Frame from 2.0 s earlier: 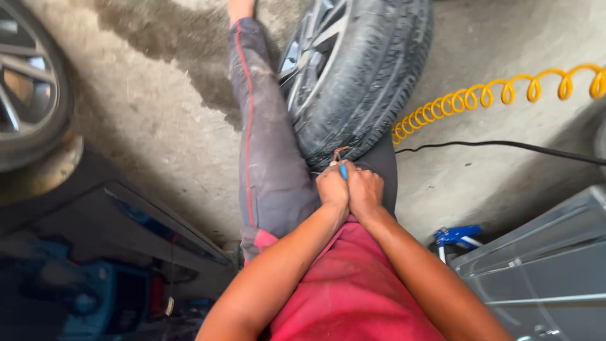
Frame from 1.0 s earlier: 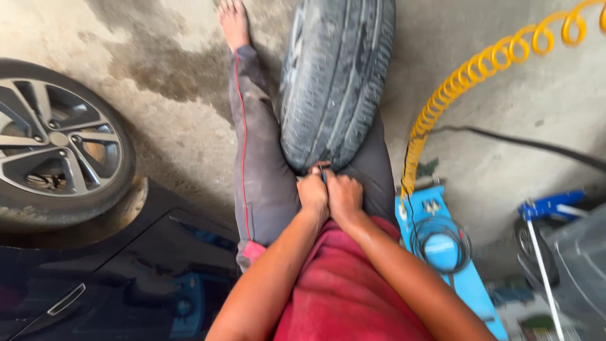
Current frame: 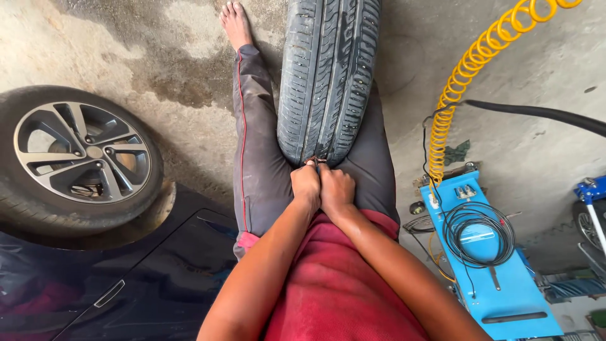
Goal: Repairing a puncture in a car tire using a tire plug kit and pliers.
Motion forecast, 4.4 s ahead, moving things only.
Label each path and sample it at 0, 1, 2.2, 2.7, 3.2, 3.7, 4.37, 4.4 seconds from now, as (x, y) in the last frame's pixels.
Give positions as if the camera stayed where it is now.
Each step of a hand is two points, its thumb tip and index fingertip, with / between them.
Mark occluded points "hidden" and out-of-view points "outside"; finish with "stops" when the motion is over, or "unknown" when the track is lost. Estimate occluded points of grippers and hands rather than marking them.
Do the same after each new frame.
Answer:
blue T-handle tire plug tool: (317, 169) (316, 171) (331, 176) (339, 179) (301, 190) (333, 168) (333, 181) (332, 181)
left hand: (310, 161)/(316, 168) (310, 160)/(315, 169) (317, 157)/(322, 165) (288, 159)/(293, 146) (288, 153)/(291, 139) (342, 198)/(326, 172) (330, 191)/(327, 164) (325, 185)/(326, 164)
right hand: (324, 174)/(322, 168) (321, 174)/(321, 171) (322, 164)/(322, 167) (341, 156)/(333, 160) (302, 205)/(302, 174) (329, 155)/(344, 152) (327, 172)/(333, 168) (325, 173)/(332, 168)

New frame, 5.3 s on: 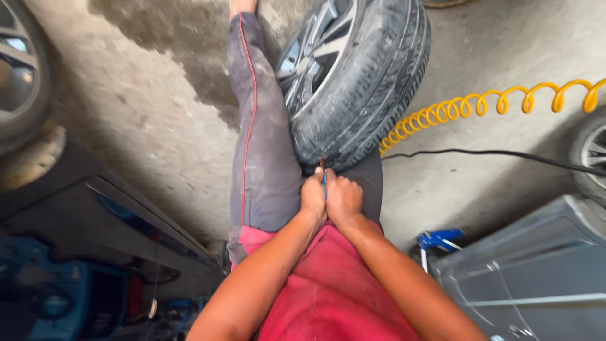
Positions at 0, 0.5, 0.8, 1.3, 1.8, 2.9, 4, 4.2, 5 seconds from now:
blue T-handle tire plug tool: (325, 182) (318, 179) (316, 173) (317, 169) (320, 163) hidden hidden (339, 159) (330, 173)
left hand: (317, 167)/(331, 175) (313, 161)/(325, 168) (311, 158)/(323, 163) (314, 151)/(323, 161) (322, 151)/(321, 162) (333, 193)/(329, 175) (331, 166)/(339, 163) (323, 173)/(336, 167) (319, 171)/(336, 165)
right hand: (328, 179)/(330, 176) (328, 177)/(327, 167) (326, 174)/(325, 166) (327, 170)/(325, 164) (326, 161)/(323, 161) (343, 196)/(328, 161) (310, 181)/(308, 161) (323, 183)/(323, 161) (323, 182)/(329, 170)

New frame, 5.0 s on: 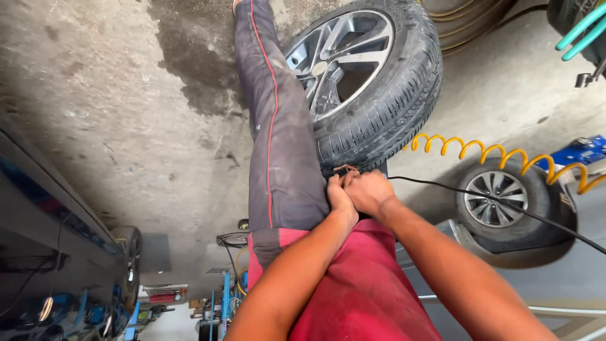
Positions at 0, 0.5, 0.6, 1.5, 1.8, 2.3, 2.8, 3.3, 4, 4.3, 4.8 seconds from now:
blue T-handle tire plug tool: (352, 179) (337, 179) (338, 177) hidden hidden hidden hidden (324, 164) (386, 204) (384, 199) (381, 191)
left hand: (335, 174)/(354, 170) (330, 172)/(345, 173) (329, 170)/(342, 174) (310, 156)/(303, 159) (329, 143)/(315, 147) (351, 147)/(333, 142) (330, 138)/(316, 133) (341, 143)/(323, 141) (355, 151)/(357, 127) (362, 149)/(360, 123) (360, 161)/(360, 137)
right hand: (353, 188)/(357, 177) (349, 188)/(351, 183) (347, 189)/(350, 183) (326, 175)/(322, 181) (319, 162)/(316, 168) (311, 155)/(309, 163) (317, 145)/(309, 152) (326, 158)/(324, 161) (390, 198)/(395, 181) (385, 212)/(383, 189) (362, 199)/(379, 188)

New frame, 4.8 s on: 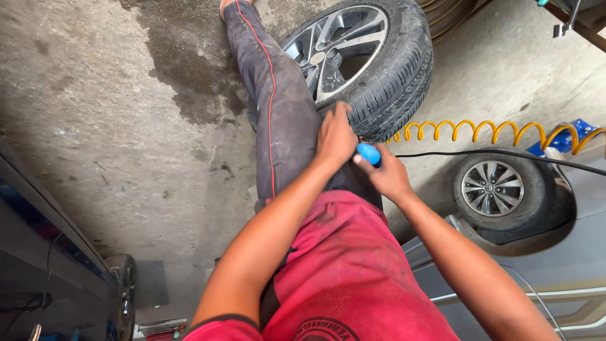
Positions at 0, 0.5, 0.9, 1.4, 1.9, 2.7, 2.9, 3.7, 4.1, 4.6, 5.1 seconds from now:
blue T-handle tire plug tool: (368, 153) (369, 144) (369, 141) (372, 161) (363, 162) (339, 163) (329, 162) hidden hidden hidden (358, 170)
left hand: (347, 131)/(345, 108) (375, 156)/(378, 157) (358, 161)/(368, 158) (342, 154)/(364, 167) (331, 159)/(347, 155) (328, 161)/(331, 158) (321, 155)/(325, 158) (328, 127)/(312, 126) (317, 123)/(303, 119) (320, 116)/(307, 114) (332, 135)/(332, 134)
right hand: (352, 161)/(366, 153) (369, 151)/(372, 134) (361, 169)/(349, 154) (359, 166)/(361, 156) (349, 172)/(351, 167) (343, 168)/(346, 162) (337, 167)/(338, 163) (321, 140)/(322, 144) (308, 138)/(301, 146) (299, 134)/(296, 138) (361, 159)/(354, 162)

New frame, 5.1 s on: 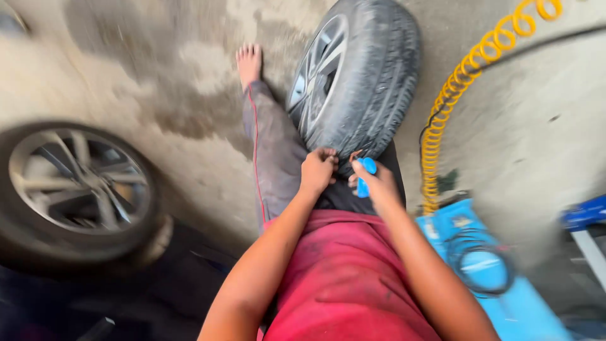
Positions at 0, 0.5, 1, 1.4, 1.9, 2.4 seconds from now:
blue T-handle tire plug tool: (364, 174) (350, 182) (344, 167) (360, 168) (357, 155) (373, 175)
left hand: (330, 156)/(334, 153) (329, 160)/(336, 154) (341, 170)/(337, 163) (363, 168)/(381, 177) (371, 179)/(391, 175) (358, 177)/(373, 166)
right hand: (358, 165)/(360, 168) (357, 200)/(346, 173) (338, 173)/(354, 157) (348, 160)/(358, 159) (356, 179)/(352, 165) (355, 181)/(358, 174)

